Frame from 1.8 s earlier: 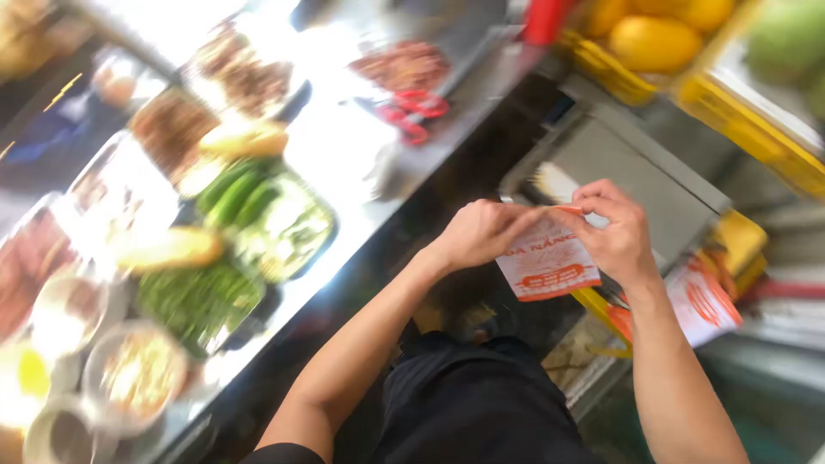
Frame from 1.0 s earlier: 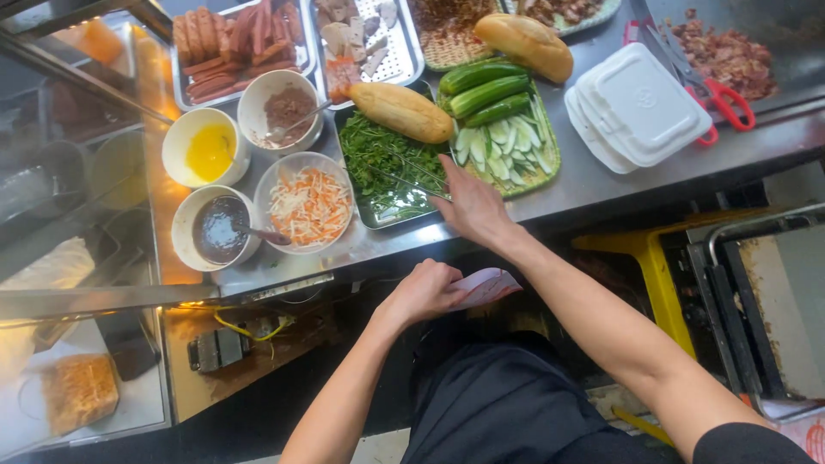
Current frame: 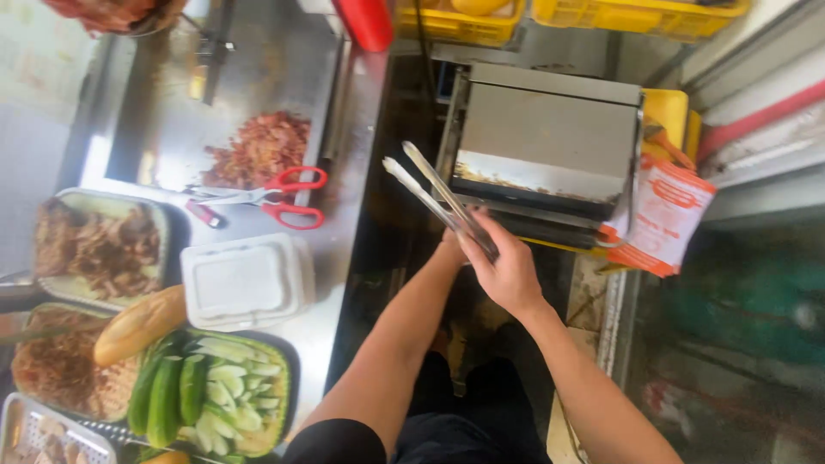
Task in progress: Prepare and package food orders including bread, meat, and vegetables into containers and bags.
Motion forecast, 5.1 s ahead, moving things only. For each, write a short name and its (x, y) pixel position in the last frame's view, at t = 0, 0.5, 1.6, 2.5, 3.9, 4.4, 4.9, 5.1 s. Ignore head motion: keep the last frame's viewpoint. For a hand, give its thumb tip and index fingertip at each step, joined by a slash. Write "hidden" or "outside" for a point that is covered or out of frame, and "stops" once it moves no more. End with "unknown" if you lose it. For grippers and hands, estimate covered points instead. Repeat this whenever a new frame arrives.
orange and white paper sandwich bag: hidden hidden (544, 138) (488, 271) (66, 445) hidden hidden hidden
metal tongs: (438, 200) (348, 135) (555, 222) (638, 415) (190, 343) (226, 190) stops
sandwich press lid: (547, 144) (542, 157) (604, 104) (541, 173) (524, 157) stops
toasted ridged baguette sandwich: hidden hidden (551, 176) (574, 326) (106, 438) hidden hidden hidden
left hand: (492, 243)/(492, 213) (484, 241)/(482, 234) (531, 140)/(528, 129) (500, 267)/(471, 262) (123, 451)/(120, 459) unknown
right hand: (465, 240)/(474, 213) (374, 173)/(383, 142) (558, 250)/(553, 247) (656, 433)/(641, 413) (219, 331)/(230, 318) (342, 161)/(360, 145) unknown

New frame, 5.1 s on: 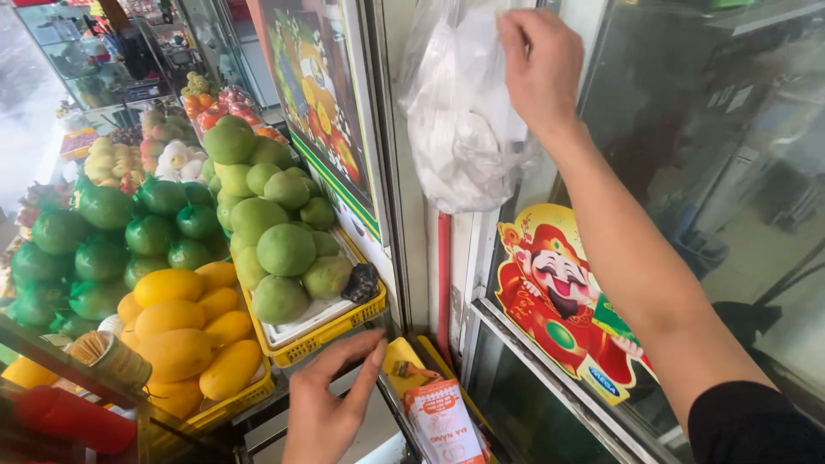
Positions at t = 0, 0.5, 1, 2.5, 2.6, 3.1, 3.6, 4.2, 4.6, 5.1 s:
clear plastic carrier bag: (509, 97) (327, 348) outside outside outside hidden hidden hidden hidden hidden
left hand: (378, 353)/(375, 336) (311, 392)/(317, 377) outside outside outside unknown
right hand: (506, 27)/(506, 26) (317, 323)/(312, 316) outside outside outside unknown

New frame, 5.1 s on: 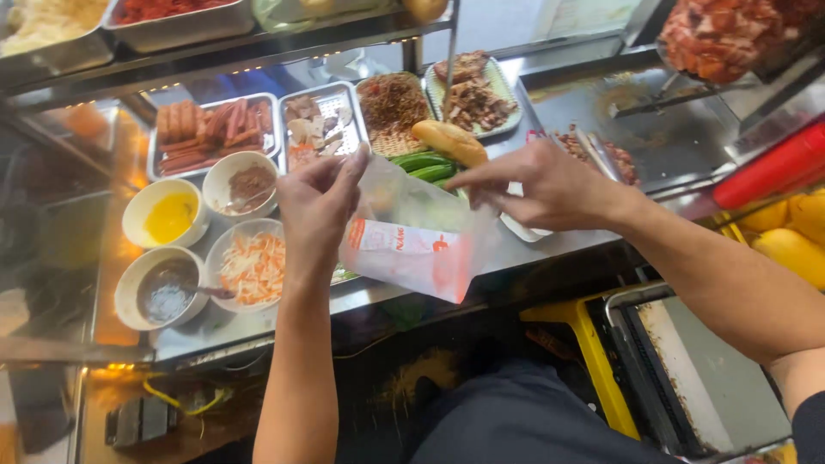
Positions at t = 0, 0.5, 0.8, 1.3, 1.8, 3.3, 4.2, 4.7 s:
orange and white paper sandwich bag: (406, 255) (625, 175) (581, 24) outside (415, 40) hidden hidden hidden
toasted ridged baguette sandwich: (406, 255) (616, 182) (580, 26) outside (414, 41) hidden hidden hidden
clear plastic carrier bag: (412, 229) (692, 89) outside outside outside outside hidden hidden
blue banknote: hidden hidden hidden hidden hidden outside (440, 80) (434, 231)
left hand: (362, 154)/(366, 180) (583, 66)/(591, 37) (497, 37)/(482, 40) (426, 46)/(434, 74) (427, 40)/(437, 78) outside/(447, 2) (451, 48)/(440, 37) (198, 383)/(211, 374)
right hand: (490, 203)/(453, 193) (612, 77)/(588, 65) outside outside outside outside outside (390, 223)/(396, 224)

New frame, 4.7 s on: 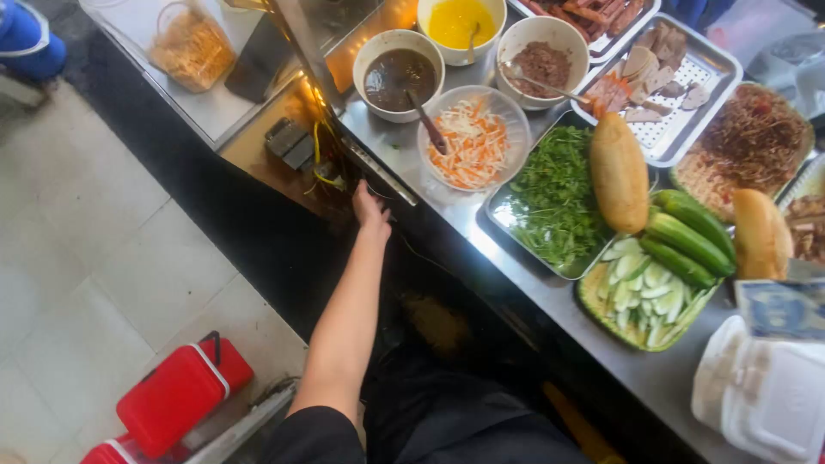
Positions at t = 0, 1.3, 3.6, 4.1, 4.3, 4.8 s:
blue banknote: (781, 309) (323, 199) hidden hidden hidden hidden
metal cash drawer: (380, 175) (340, 178) (355, 168) stops
white foam clamshell box: (773, 400) (773, 400) (773, 400) (773, 400) (773, 400) (763, 321)
left hand: (360, 178)/(366, 180) (295, 206)/(309, 211) unknown
right hand: (745, 262)/(728, 261) (306, 175)/(309, 170) outside outside outside (787, 349)/(786, 337)

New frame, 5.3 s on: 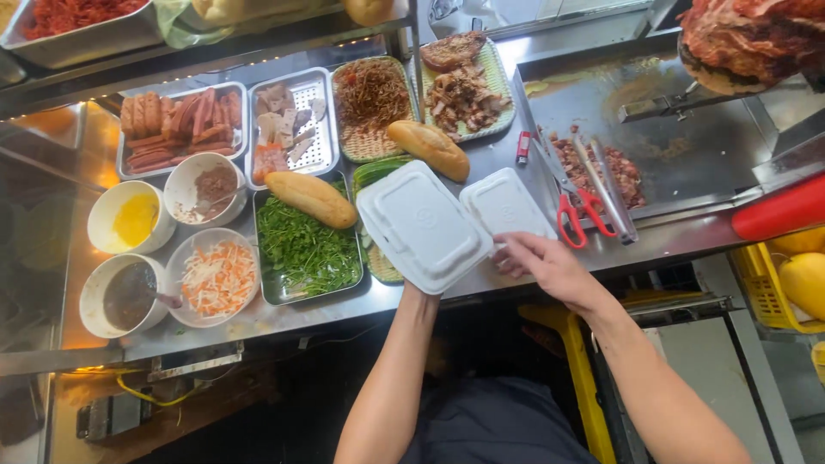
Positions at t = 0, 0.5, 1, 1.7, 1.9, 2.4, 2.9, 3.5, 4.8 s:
metal tongs: (603, 184) (603, 184) (647, 192) (339, 171) (294, 166) (292, 160) (149, 214) (199, 137) (535, 168)
white foam clamshell box: (423, 224) (504, 209) (487, 216) (138, 256) (120, 248) (117, 225) (136, 230) (82, 276) (428, 214)
pale pork roll slice: hidden hidden hidden hidden hidden (250, 157) (144, 271) (95, 316) (422, 256)
pink sausage strips: hidden hidden hidden hidden hidden hidden hidden (182, 139) (486, 159)
left hand: (399, 217)/(439, 194) (445, 231)/(497, 223) (439, 246)/(474, 230) (109, 319)/(153, 270) (84, 310)/(131, 265) (77, 278)/(127, 238) (94, 281)/(142, 245) (42, 333)/(90, 293) (375, 239)/(409, 230)
right hand: (510, 248)/(493, 242) (583, 225)/(553, 225) (632, 224)/(654, 225) (368, 187)/(379, 171) (327, 176)/(331, 164) (328, 170)/(331, 158) (228, 208)/(222, 190) (243, 141)/(241, 130) (585, 202)/(578, 182)

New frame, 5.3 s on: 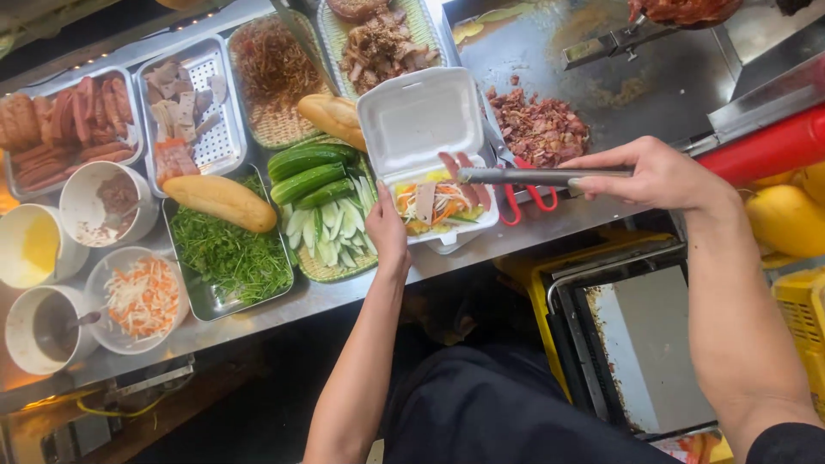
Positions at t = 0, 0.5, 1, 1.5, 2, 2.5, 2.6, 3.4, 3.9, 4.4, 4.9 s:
metal tongs: (541, 177) (520, 188) (578, 138) (585, 140) (585, 140) (585, 140) (585, 140) (585, 140) (585, 140) (585, 140) (560, 99)
white foam clamshell box: (428, 157) (430, 156) (430, 156) (430, 156) (430, 156) (430, 156) (430, 156) (438, 160) (412, 160) (332, 154) (303, 156)
red-handled scissors: (513, 180) (513, 180) (513, 180) (515, 159) (547, 240) (476, 253) (484, 257) (536, 196) (494, 186) (455, 181) (467, 185)
pink sausage strips: (464, 179) (449, 206) (435, 193) (441, 192) (439, 176) (441, 182) (443, 184) (450, 194) (426, 194) (357, 191) (346, 189)
left hand: (379, 187)/(400, 207) (433, 186)/(421, 163) (416, 184)/(417, 182) (415, 185)/(417, 183) (409, 178)/(415, 176) (413, 185)/(418, 185) (412, 184)/(417, 186) (397, 198)/(396, 205) (365, 203)/(384, 189) (296, 207)/(326, 181) (284, 211)/(314, 182)
right hand: (590, 185)/(570, 164) (559, 187)/(537, 168) (584, 170)/(601, 144) (527, 208)/(543, 167) (541, 254)/(529, 240) (475, 260)/(461, 262) (483, 268)/(465, 270) (512, 219)/(526, 199) (479, 203)/(484, 177) (485, 185)/(497, 166) (586, 127)/(604, 104)

